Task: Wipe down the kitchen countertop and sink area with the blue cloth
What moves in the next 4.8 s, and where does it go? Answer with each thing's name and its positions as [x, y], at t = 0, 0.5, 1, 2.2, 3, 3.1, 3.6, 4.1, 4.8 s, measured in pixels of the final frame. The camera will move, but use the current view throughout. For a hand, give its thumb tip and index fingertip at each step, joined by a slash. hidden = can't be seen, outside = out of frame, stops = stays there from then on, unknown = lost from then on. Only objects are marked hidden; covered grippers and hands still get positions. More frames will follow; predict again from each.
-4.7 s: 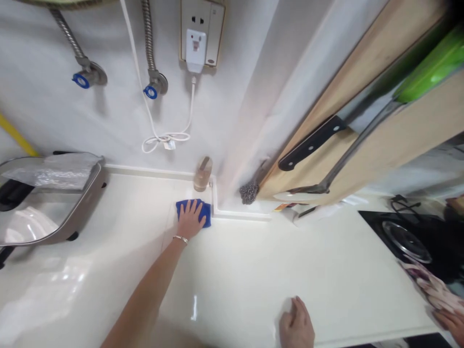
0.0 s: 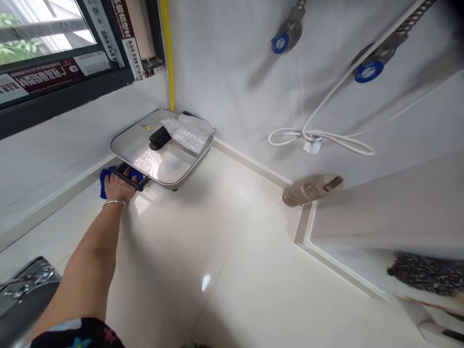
blue cloth: [116, 182] [74, 221] [76, 254] [249, 337] [274, 235] [275, 224] [282, 209] [279, 255] [327, 328]
left hand: [135, 177]/[126, 171] [95, 210]/[81, 203] [99, 239]/[83, 231] outside/[269, 328] [286, 243]/[288, 228] [287, 232]/[288, 218] [294, 217]/[293, 203] [294, 267]/[295, 248] [289, 291]/[294, 274]

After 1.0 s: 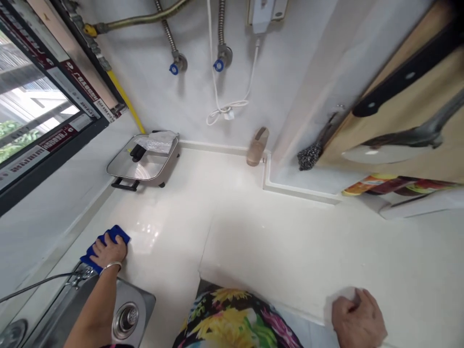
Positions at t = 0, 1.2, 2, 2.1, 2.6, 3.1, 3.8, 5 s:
blue cloth: [106, 248] [239, 261] [244, 190] [243, 183] [247, 172] [251, 202] [294, 234] [352, 230]
left hand: [118, 234]/[107, 234] [249, 269]/[252, 250] [254, 192]/[253, 182] [254, 185]/[252, 175] [257, 173]/[254, 164] [264, 206]/[262, 193] [256, 218]/[259, 207] [230, 215]/[234, 213]
right hand: [340, 301]/[356, 286] [344, 297]/[354, 286] [348, 296]/[353, 284] [346, 294]/[353, 284] [350, 294]/[352, 283] [351, 295]/[355, 283] [305, 252]/[306, 237] [335, 226]/[343, 216]

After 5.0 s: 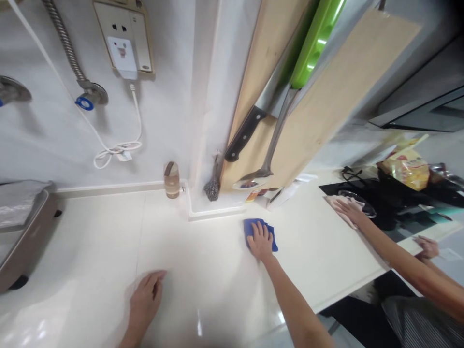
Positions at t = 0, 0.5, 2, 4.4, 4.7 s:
blue cloth: [260, 235] [247, 231] [250, 328] [273, 215] [264, 224]
right hand: [251, 237]/[253, 225] [235, 233]/[239, 220] outside/[237, 318] [262, 216]/[266, 208] [255, 227]/[257, 216]

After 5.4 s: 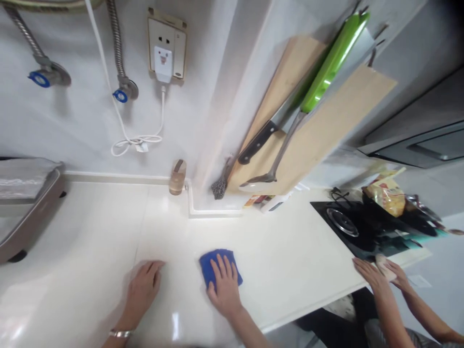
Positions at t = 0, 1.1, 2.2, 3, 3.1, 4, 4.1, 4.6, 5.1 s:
blue cloth: [220, 270] [255, 219] [203, 242] [191, 254] [191, 254] [173, 213] [174, 211] [174, 208] [176, 238]
left hand: [156, 271]/[162, 265] [157, 270]/[162, 264] [156, 275]/[165, 268] [204, 256]/[199, 242] [207, 257]/[200, 241] [183, 213]/[180, 203] [184, 211]/[182, 201] [184, 208]/[183, 200] [188, 241]/[187, 227]
right hand: [212, 282]/[211, 260] [249, 219]/[252, 211] [191, 247]/[198, 231] [244, 304]/[240, 289] stops

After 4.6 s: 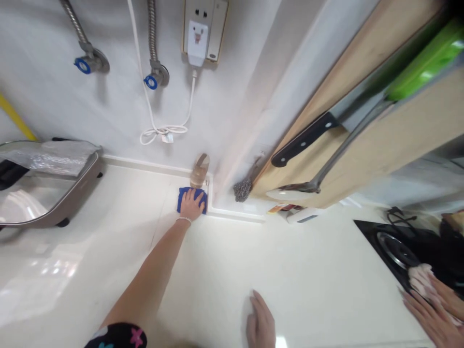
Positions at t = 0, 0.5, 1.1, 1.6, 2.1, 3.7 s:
blue cloth: [192, 201] [190, 232] [194, 293] [144, 326] [156, 257] [170, 207]
left hand: [202, 203]/[202, 194] [202, 237]/[203, 222] [206, 311]/[213, 286] [154, 343]/[168, 312] [169, 263]/[172, 244] [182, 211]/[182, 199]

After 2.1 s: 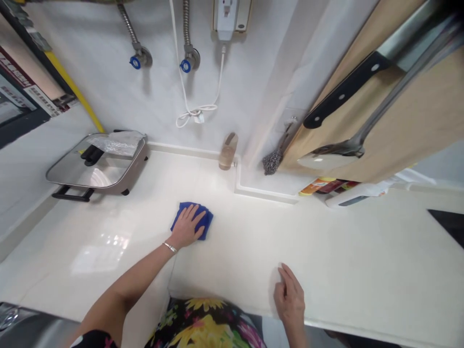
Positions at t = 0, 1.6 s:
blue cloth: [192, 220] [202, 184]
left hand: [202, 226]/[205, 213] [212, 187]/[211, 176]

